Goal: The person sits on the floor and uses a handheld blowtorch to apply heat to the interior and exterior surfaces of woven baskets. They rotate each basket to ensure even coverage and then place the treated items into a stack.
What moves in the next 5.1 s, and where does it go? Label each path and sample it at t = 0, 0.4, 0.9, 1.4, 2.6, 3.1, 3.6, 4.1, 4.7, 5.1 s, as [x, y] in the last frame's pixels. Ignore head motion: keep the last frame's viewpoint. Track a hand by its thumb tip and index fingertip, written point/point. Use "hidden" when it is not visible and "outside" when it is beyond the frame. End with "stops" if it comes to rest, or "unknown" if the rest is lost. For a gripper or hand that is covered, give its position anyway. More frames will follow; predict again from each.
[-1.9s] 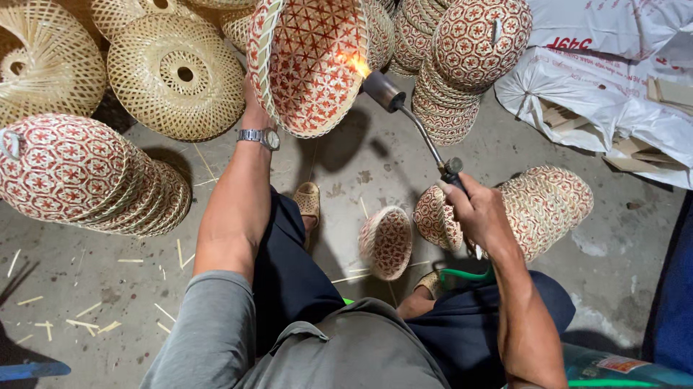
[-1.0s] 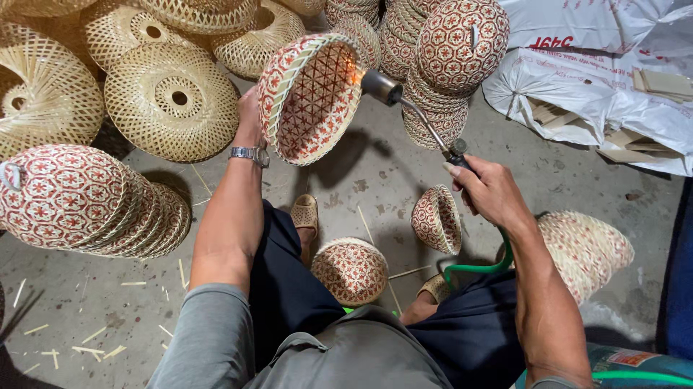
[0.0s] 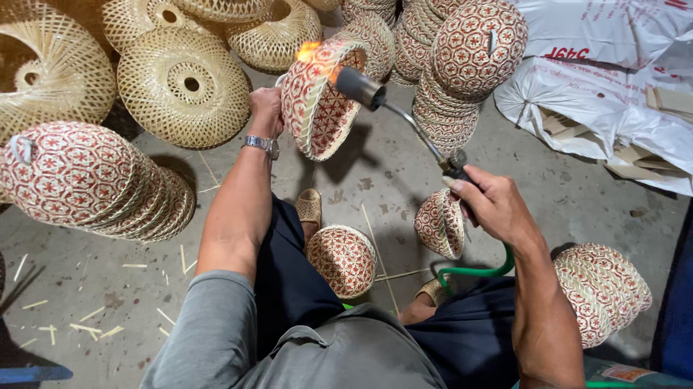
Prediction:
handheld gas blowtorch: [420, 130] [396, 149] [403, 150] [403, 107] [402, 106] [463, 69] [548, 82] [563, 93] [548, 105] [400, 150]
red-patterned woven dome basket: [323, 98] [320, 86] [319, 73] [329, 79] [326, 72] [368, 105] [445, 178] [452, 192] [385, 93] [388, 93]
left hand: [282, 85]/[277, 89] [277, 86]/[274, 95] [276, 74]/[281, 77] [285, 79]/[293, 80] [278, 80]/[297, 73] [335, 111]/[356, 105] [328, 120]/[388, 141] [359, 142]/[391, 150] [343, 137]/[356, 139] [343, 134]/[352, 130]
right hand: [453, 183]/[455, 195] [437, 196]/[440, 210] [436, 189]/[440, 199] [428, 156]/[434, 149] [420, 164]/[424, 161] [429, 128]/[429, 136] [522, 154]/[534, 168] [534, 161]/[542, 180] [541, 165]/[534, 182] [434, 192]/[440, 189]

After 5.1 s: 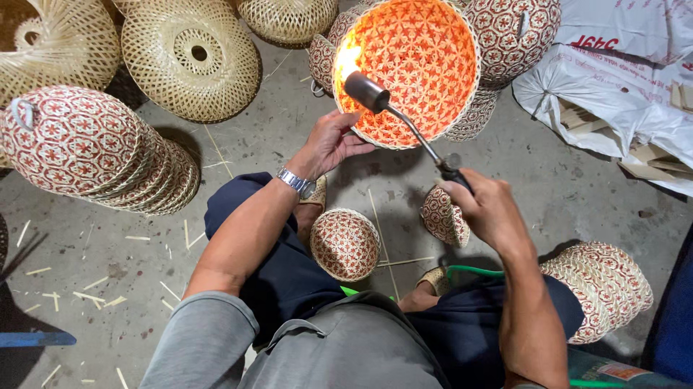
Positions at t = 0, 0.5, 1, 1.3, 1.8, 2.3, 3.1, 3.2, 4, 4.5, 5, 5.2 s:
handheld gas blowtorch: [417, 133] [424, 107] [438, 104] [438, 114] [439, 112] [448, 96] [420, 107] [422, 101] [432, 107] [427, 106] [496, 125] [506, 127]
red-patterned woven dome basket: [407, 71] [402, 71] [376, 60] [363, 46] [372, 39] [385, 40] [397, 38] [399, 40] [399, 46] [388, 70] [389, 94] [384, 94]
left hand: [356, 112]/[365, 108] [357, 116]/[369, 117] [355, 113]/[349, 97] [348, 107]/[324, 84] [349, 100]/[317, 67] [350, 103]/[322, 68] [356, 98]/[347, 77] [357, 99]/[348, 79] [357, 98]/[352, 81] [344, 94]/[324, 66] [357, 132]/[357, 94] [350, 128]/[351, 109]
right hand: [448, 180]/[454, 178] [438, 156]/[444, 161] [440, 156]/[447, 162] [447, 163]/[460, 169] [450, 161]/[467, 169] [452, 146]/[467, 149] [437, 155]/[452, 153] [438, 151]/[452, 148] [451, 152]/[464, 154] [446, 155]/[456, 149] [500, 176]/[509, 178] [510, 179]/[513, 186]

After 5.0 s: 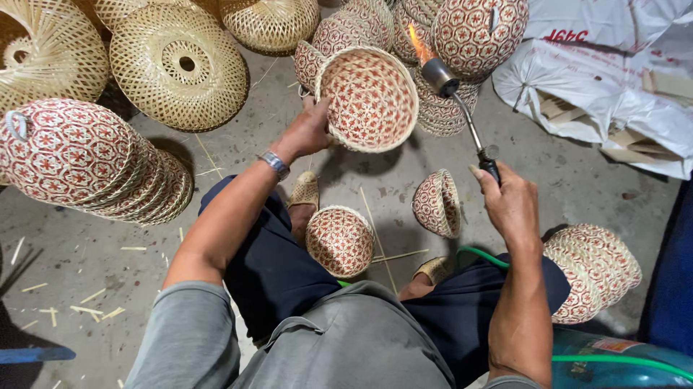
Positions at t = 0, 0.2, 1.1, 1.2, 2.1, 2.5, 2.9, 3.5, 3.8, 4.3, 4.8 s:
handheld gas blowtorch: [469, 121] [479, 122] [414, 139] [426, 124] [434, 118] [422, 123] [396, 143] [426, 124] [423, 109] [377, 123] [385, 136]
red-patterned woven dome basket: [367, 98] [362, 99] [323, 85] [324, 87] [306, 66] [295, 55] [287, 45] [295, 64] [308, 83] [304, 62] [284, 48]
left hand: [339, 137]/[337, 100] [333, 134]/[331, 116] [303, 77]/[298, 79] [293, 71]/[292, 77] [234, 48]/[257, 46] [225, 48]/[253, 39] [223, 57]/[249, 44] [221, 46]/[241, 41] [258, 59]/[265, 79] [261, 62]/[279, 56] [236, 59]/[249, 43]
right hand: [477, 169]/[486, 170] [486, 172]/[490, 178] [445, 181]/[448, 190] [452, 173]/[455, 183] [461, 173]/[462, 191] [450, 178]/[452, 197] [429, 188]/[432, 203] [456, 174]/[457, 194] [453, 158]/[457, 177] [412, 168]/[414, 158] [418, 175]/[421, 168]

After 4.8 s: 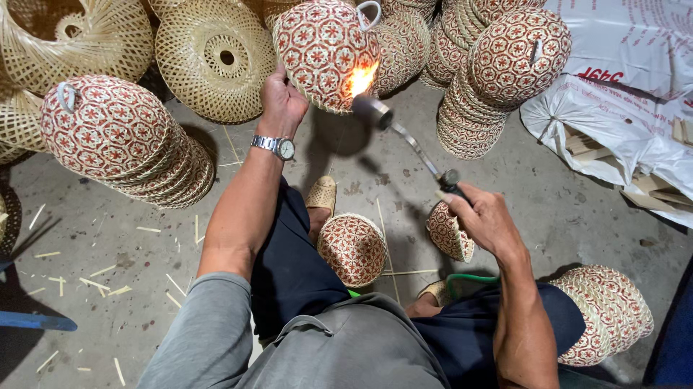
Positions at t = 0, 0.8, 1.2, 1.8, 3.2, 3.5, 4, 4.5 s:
handheld gas blowtorch: [417, 151] [411, 154] [441, 153] [479, 135] [441, 145] [425, 144] [457, 139] [443, 135]
red-patterned woven dome basket: [327, 54] [323, 46] [330, 48] [352, 99] [336, 61] [328, 63] [181, 32] [75, 100]
left hand: [280, 59]/[294, 45] [276, 56]/[286, 42] [270, 53]/[285, 35] [304, 60]/[311, 71] [280, 54]/[290, 49] [277, 57]/[286, 49] [126, 73]/[129, 48] [44, 162]/[52, 151]
right hand: [446, 195]/[448, 188] [443, 198]/[446, 202] [466, 197]/[466, 212] [506, 184]/[508, 208] [472, 187]/[476, 207] [459, 187]/[462, 203] [476, 185]/[475, 204] [469, 184]/[470, 202]

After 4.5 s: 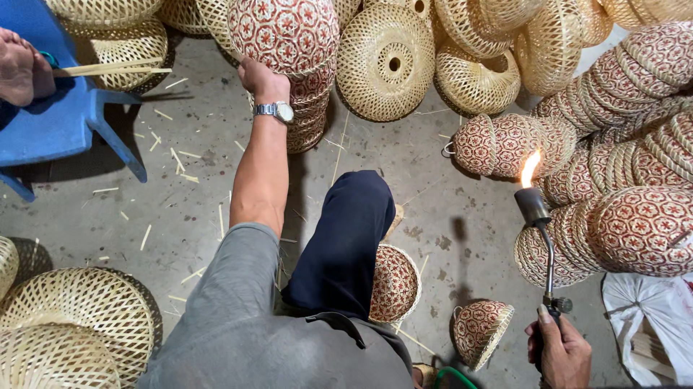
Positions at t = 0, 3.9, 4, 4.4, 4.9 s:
handheld gas blowtorch: [549, 254] hidden [600, 268] [544, 255] [561, 247]
red-patterned woven dome basket: [392, 283] [530, 138] [534, 106] [549, 111] [573, 133]
left hand: [237, 55]/[244, 51] [482, 128]/[476, 120] [478, 114]/[477, 106] [477, 126]/[479, 114] [491, 128]/[496, 114]

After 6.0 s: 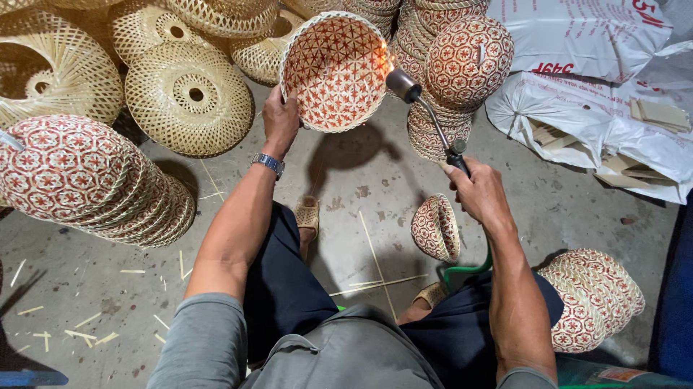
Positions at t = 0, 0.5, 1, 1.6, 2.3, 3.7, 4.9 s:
handheld gas blowtorch: [435, 122] [436, 113] [412, 111] [400, 126] [419, 97] [404, 123] [370, 135]
red-patterned woven dome basket: [335, 71] [342, 87] [349, 91] [350, 80] [340, 64] [371, 106] [339, 71]
left hand: [294, 89]/[292, 85] [302, 93]/[304, 95] [307, 96]/[308, 99] [307, 93]/[305, 88] [316, 108]/[308, 91] [329, 119]/[336, 118] [311, 113]/[294, 90]
right hand: [447, 165]/[452, 174] [446, 157]/[450, 171] [423, 155]/[430, 162] [404, 162]/[416, 164] [410, 153]/[419, 165] [414, 172]/[420, 178] [388, 177]/[398, 180]

